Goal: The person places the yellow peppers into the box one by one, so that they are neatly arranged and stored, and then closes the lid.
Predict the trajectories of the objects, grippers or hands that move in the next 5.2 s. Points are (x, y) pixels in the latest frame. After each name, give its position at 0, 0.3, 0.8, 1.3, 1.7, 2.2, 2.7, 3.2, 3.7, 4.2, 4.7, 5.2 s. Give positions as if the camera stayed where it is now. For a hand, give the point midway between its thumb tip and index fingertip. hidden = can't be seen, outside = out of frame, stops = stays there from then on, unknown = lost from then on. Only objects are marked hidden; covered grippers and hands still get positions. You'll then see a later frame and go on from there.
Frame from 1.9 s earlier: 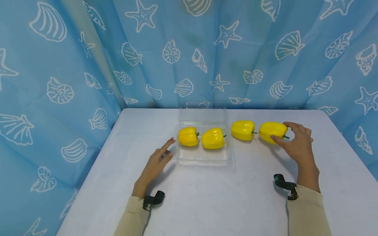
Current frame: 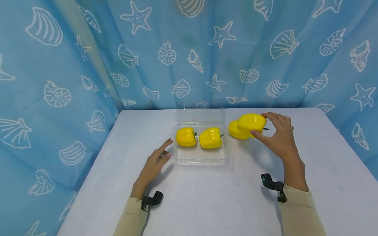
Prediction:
yellow bell pepper: (252, 123) (245, 125) (238, 126) (226, 130) (218, 132) (212, 134) (203, 138) (195, 143) (188, 146) (186, 147) stops
right hand: (257, 123) (250, 124) (244, 125) (232, 128) (225, 130) (217, 133) (208, 137) (200, 141) (195, 143) (193, 144) stops

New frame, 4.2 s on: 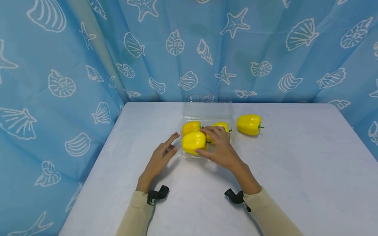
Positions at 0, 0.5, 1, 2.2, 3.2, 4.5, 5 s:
right hand: (201, 140) (200, 141) (200, 142) (201, 142) (211, 134) (241, 122) (248, 120)

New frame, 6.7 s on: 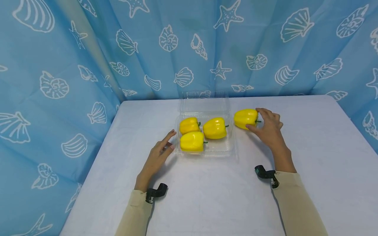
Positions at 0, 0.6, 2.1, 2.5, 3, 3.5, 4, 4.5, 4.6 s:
yellow bell pepper: (246, 119) (247, 118) (239, 117) (235, 121) (226, 127) (220, 132) (218, 136) stops
right hand: (252, 117) (254, 116) (247, 116) (242, 120) (235, 125) (229, 129) (225, 133) stops

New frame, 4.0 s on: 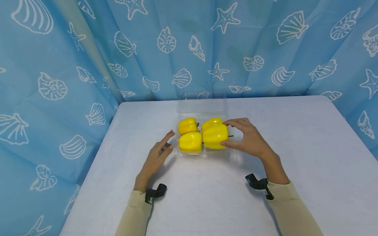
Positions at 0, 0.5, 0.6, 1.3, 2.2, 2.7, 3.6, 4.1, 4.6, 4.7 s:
right hand: (223, 133) (223, 135) (223, 135) (222, 136) (223, 138) (223, 138) (222, 139) (222, 137) (229, 125) (232, 121)

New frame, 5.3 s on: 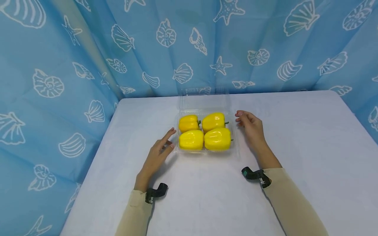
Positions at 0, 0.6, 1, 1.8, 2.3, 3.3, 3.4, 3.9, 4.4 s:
right hand: (239, 112) (236, 108) (234, 105) stops

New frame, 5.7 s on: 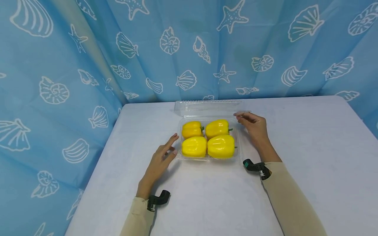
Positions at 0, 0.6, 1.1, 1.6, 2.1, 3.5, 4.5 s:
right hand: (238, 116) (240, 118) (240, 124) (242, 139) (242, 155) (240, 158) (243, 144)

